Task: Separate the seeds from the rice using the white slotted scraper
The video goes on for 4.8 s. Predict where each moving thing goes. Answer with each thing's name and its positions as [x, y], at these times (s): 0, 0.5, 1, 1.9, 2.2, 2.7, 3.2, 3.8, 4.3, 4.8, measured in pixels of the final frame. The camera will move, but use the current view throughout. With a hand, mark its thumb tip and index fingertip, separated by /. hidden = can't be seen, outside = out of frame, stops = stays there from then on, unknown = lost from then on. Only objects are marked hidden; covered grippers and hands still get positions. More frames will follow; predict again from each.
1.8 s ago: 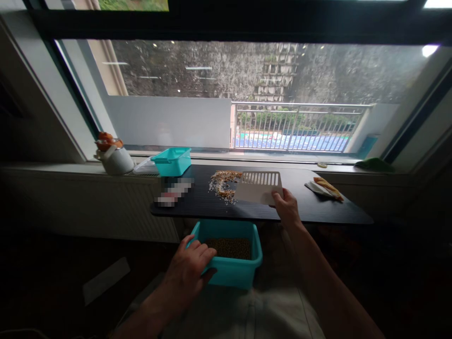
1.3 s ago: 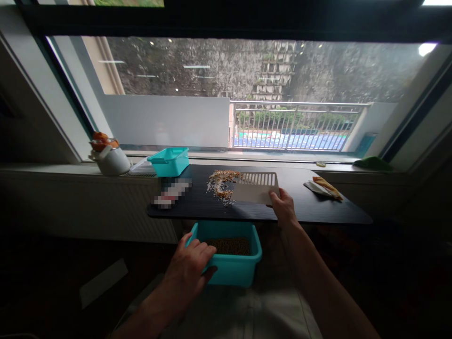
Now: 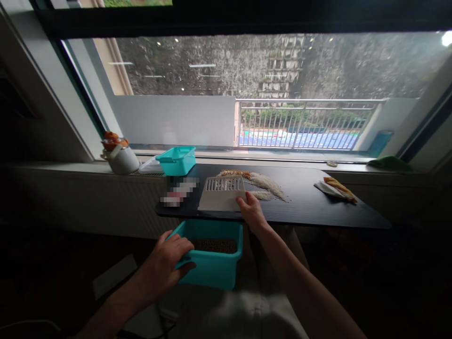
white slotted scraper: [223, 194] [265, 191] [262, 187] [262, 188] [260, 190] [257, 190] [245, 191] [274, 188] [251, 185] [258, 186]
teal plastic bin with seeds: [208, 252] [228, 254] [232, 250] stops
left hand: [190, 262]/[193, 257] [211, 263]/[214, 259] [219, 258]/[223, 254] stops
right hand: [237, 197]/[236, 196] [277, 195]/[276, 192] [275, 191]/[274, 188] [276, 193]/[274, 190] [275, 193]/[274, 191] [272, 193]/[270, 191] [262, 196]/[260, 194] [285, 194]/[285, 190] [264, 191]/[264, 186] [270, 193]/[270, 189]

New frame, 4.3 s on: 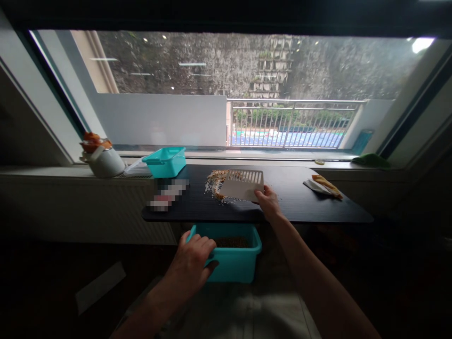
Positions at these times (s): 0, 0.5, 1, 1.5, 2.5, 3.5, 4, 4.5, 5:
white slotted scraper: [242, 186] [249, 186] [255, 189] [252, 187] [245, 192] [238, 197] [250, 189] [246, 190] [239, 196]
right hand: [255, 191]/[255, 186] [261, 192]/[261, 188] [267, 194]/[267, 191] [265, 192]/[264, 188] [261, 197]/[259, 194] [253, 202]/[252, 199] [261, 194]/[262, 192] [260, 195]/[260, 192] [254, 202]/[253, 198]

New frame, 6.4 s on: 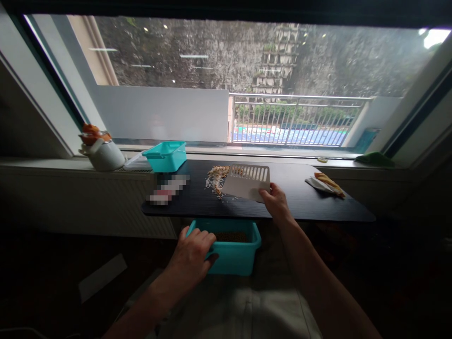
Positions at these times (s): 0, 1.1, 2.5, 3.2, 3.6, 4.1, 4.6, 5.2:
white slotted scraper: [247, 183] [227, 196] [253, 190] [249, 184] [248, 183] [248, 188] [238, 195] [246, 186]
teal plastic bin with seeds: [224, 246] [207, 249] [219, 245] stops
left hand: [213, 254]/[214, 251] [189, 255]/[192, 252] [208, 251]/[209, 249] stops
right hand: [259, 189]/[259, 185] [243, 202]/[241, 196] [264, 197]/[265, 192] [259, 192]/[260, 188] [259, 191]/[259, 187] [259, 196]/[260, 191] [251, 204]/[251, 198] [255, 195]/[257, 191]

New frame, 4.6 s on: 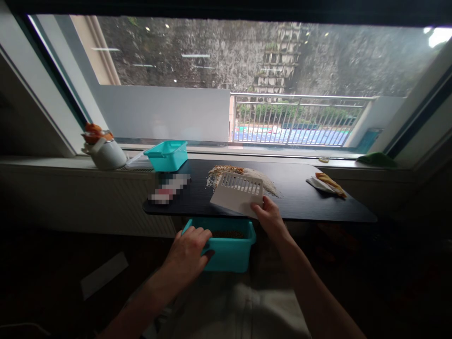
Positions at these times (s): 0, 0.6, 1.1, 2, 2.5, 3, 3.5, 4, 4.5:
white slotted scraper: [238, 194] [246, 186] [247, 187] [234, 188] [245, 187] [244, 185] [228, 185] [215, 189] [243, 178]
teal plastic bin with seeds: [219, 244] [219, 244] [219, 245] [204, 248] [212, 245] [212, 245] [203, 247] [195, 248] [217, 246]
left hand: [209, 250]/[210, 247] [208, 250]/[209, 249] [208, 249]/[209, 249] [190, 255]/[191, 252] [199, 251]/[200, 249] [200, 250]/[201, 248] [184, 255]/[187, 250] [174, 254]/[179, 248] [204, 251]/[205, 248]
right hand: [251, 204]/[251, 198] [255, 194]/[257, 191] [257, 195]/[258, 190] [250, 196]/[249, 191] [257, 194]/[258, 190] [257, 192]/[256, 188] [241, 192]/[241, 188] [228, 196]/[227, 192] [255, 183]/[255, 179]

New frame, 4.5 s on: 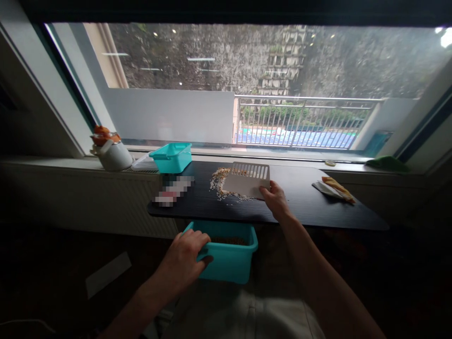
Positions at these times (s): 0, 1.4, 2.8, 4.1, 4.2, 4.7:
white slotted scraper: [247, 181] [245, 185] [239, 202] [260, 191] [259, 192] [254, 190]
right hand: [260, 186]/[259, 182] [259, 191]/[257, 186] [255, 207]/[252, 200] [271, 200]/[271, 196] [271, 202]/[271, 196] [265, 199]/[265, 195]

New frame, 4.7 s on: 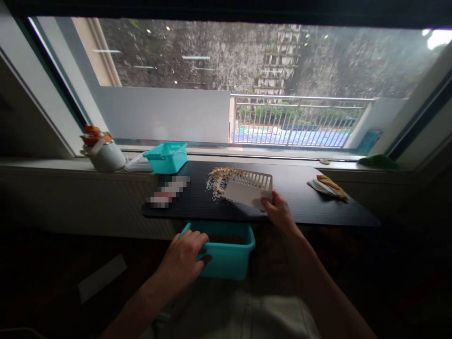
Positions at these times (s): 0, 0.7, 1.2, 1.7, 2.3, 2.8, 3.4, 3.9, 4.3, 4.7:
white slotted scraper: [249, 189] [232, 187] [222, 187] [263, 181] [258, 182] [255, 188] [262, 191] [257, 191] [255, 185] [255, 186]
teal plastic bin with seeds: [218, 250] [213, 251] [207, 250] [217, 249] stops
left hand: [204, 254]/[206, 252] [197, 256]/[199, 254] [188, 254]/[192, 251] [204, 254]/[206, 251] [209, 256]/[210, 255] stops
right hand: [261, 198]/[261, 194] [246, 195]/[245, 191] [236, 196]/[234, 193] [274, 191]/[274, 188] [268, 189]/[268, 187] [267, 196]/[266, 193] [275, 201]/[274, 197] [270, 199]/[269, 195] [266, 193]/[265, 188] [268, 195]/[267, 190]

